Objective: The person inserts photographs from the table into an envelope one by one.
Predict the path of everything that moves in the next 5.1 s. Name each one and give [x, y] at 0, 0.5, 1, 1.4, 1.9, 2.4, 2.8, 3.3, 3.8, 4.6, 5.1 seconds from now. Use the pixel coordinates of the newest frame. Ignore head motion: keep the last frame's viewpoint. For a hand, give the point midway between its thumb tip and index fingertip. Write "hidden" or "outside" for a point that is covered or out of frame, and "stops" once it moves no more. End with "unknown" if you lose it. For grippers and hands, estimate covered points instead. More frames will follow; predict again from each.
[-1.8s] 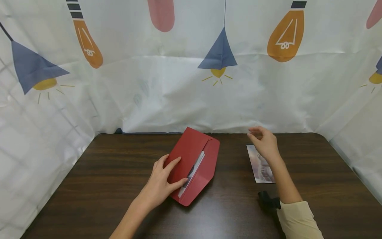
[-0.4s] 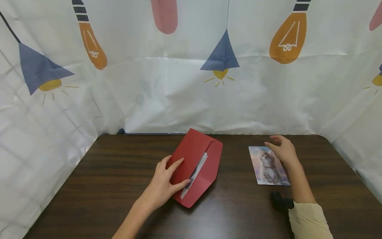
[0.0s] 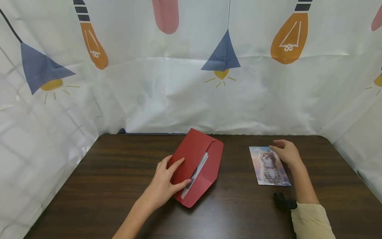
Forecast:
kitten photograph: [269, 165] [269, 165] [267, 168] [267, 169] [266, 170] [260, 167] [258, 166] [256, 165] [255, 164] [251, 162] [249, 161]

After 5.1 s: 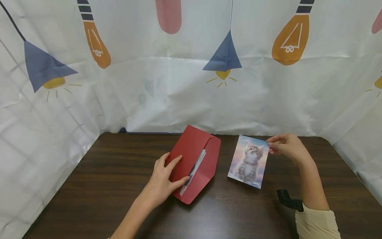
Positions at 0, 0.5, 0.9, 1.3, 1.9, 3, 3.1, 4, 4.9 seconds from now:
kitten photograph: [249, 161] [246, 161] [244, 161] [241, 161] [236, 164] [228, 170] [228, 170] [223, 175] [218, 175]
right hand: [265, 144] [262, 143] [259, 142] [256, 143] [250, 144] [240, 148] [239, 148] [233, 152] [228, 153]

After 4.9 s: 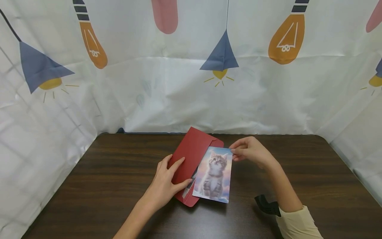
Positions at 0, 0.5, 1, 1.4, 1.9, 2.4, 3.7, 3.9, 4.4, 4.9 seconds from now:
red envelope: [193, 165] [193, 165] [193, 165] [193, 164] [193, 165] [194, 166] [196, 168] [197, 169] [197, 170] [201, 174]
kitten photograph: [215, 174] [211, 173] [209, 173] [207, 174] [203, 174] [201, 174] [200, 174] [200, 174] [202, 175] [204, 178]
left hand: [181, 172] [181, 172] [181, 172] [181, 172] [180, 172] [180, 173] [182, 174] [183, 174] [184, 175] [187, 179]
right hand: [225, 152] [223, 153] [221, 154] [219, 154] [216, 155] [214, 155] [209, 155] [209, 154] [210, 154] [217, 153]

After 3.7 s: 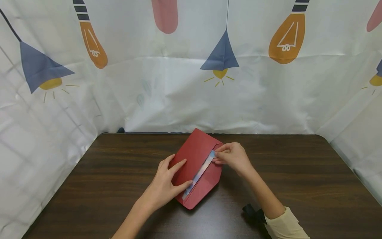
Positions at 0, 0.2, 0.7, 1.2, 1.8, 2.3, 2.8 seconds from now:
red envelope: [196, 168] [197, 169] [198, 169] [202, 173] [210, 188] [214, 193] [214, 194]
kitten photograph: [200, 173] [200, 173] [202, 175] [204, 178] [210, 193] [214, 198] [214, 199]
left hand: [182, 174] [183, 174] [185, 175] [187, 179] [195, 190] [200, 196] [200, 197]
right hand: [210, 155] [210, 154] [210, 153] [217, 152] [228, 151] [237, 153] [243, 154]

